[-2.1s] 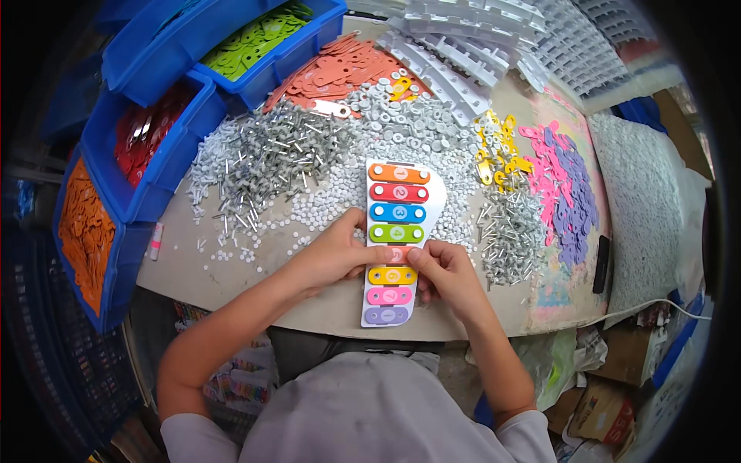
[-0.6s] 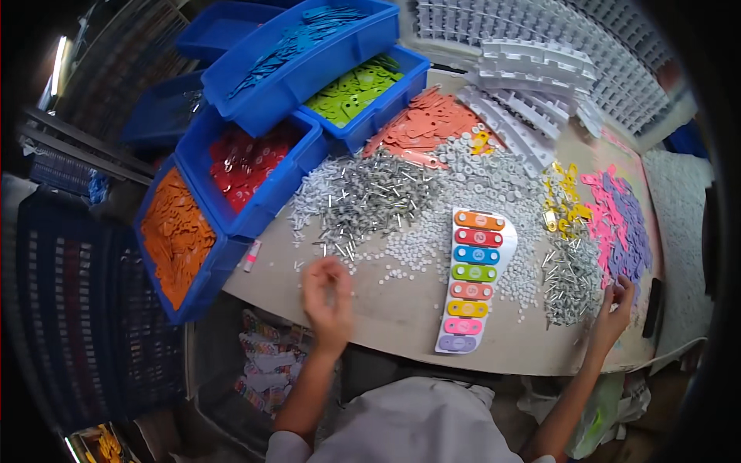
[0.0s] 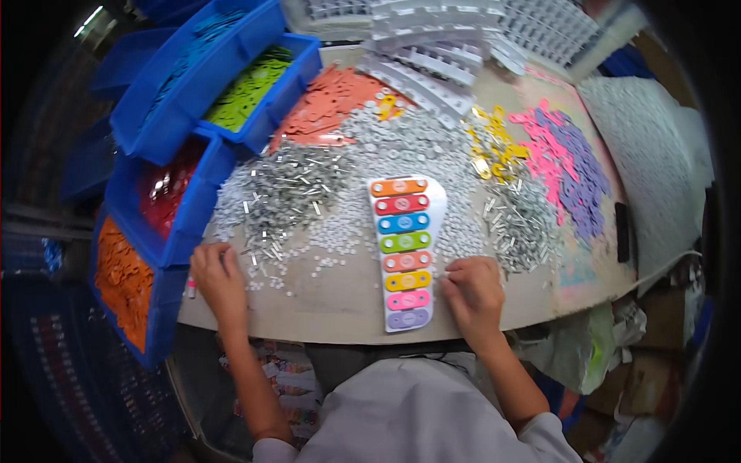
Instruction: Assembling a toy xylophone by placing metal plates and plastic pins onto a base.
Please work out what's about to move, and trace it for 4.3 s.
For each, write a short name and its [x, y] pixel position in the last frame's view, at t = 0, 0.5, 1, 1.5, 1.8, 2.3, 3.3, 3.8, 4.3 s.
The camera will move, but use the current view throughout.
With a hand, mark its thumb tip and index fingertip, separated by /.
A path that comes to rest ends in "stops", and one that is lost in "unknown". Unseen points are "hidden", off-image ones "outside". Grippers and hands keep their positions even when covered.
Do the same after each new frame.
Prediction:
small white plastic pin: hidden [378, 292] hidden hidden hidden [395, 283] stops
small white plastic pin: [445, 274] [429, 273] hidden hidden hidden [425, 278] stops
small white plastic pin: hidden hidden hidden hidden hidden hidden [454, 275] [435, 292] [426, 297]
left hand: [228, 250]/[223, 248] [370, 290]/[376, 284] [393, 280]/[384, 257] [401, 280]/[386, 253] [393, 282]/[378, 253] [311, 286]/[313, 281] [225, 251]/[223, 248] [379, 310]/[384, 304] [396, 299]/[387, 278]
right hand: [445, 282]/[453, 279] [428, 281]/[436, 280] [426, 279]/[439, 276] [415, 282]/[415, 272] [414, 281]/[414, 268] [559, 225]/[561, 219] [455, 283]/[461, 280] [434, 298]/[440, 296] [429, 302]/[437, 296]

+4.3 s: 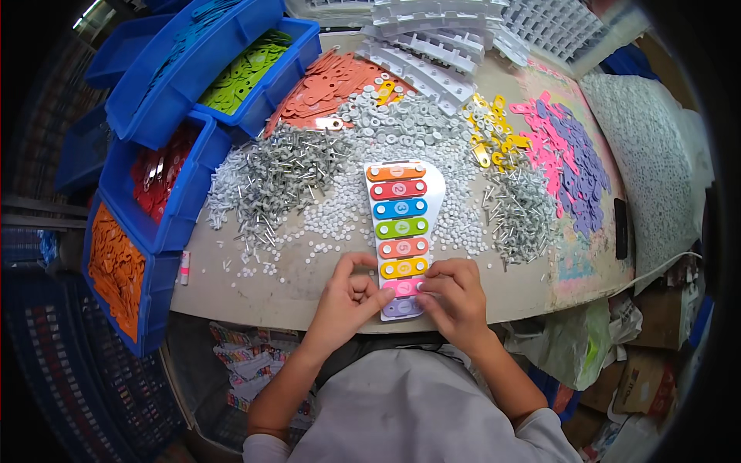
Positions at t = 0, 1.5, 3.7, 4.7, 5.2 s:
small white plastic pin: hidden hidden [324, 281] [359, 313] [388, 317]
small white plastic pin: hidden hidden [447, 284] [432, 302] [424, 306]
left hand: [390, 288]/[381, 266] [218, 228]/[214, 223] [311, 283]/[314, 278] [352, 310]/[354, 298] [381, 323]/[385, 312]
right hand: [423, 291]/[432, 285] [458, 280]/[453, 289] [448, 290]/[452, 286] [429, 307]/[439, 304] [421, 312]/[429, 310]

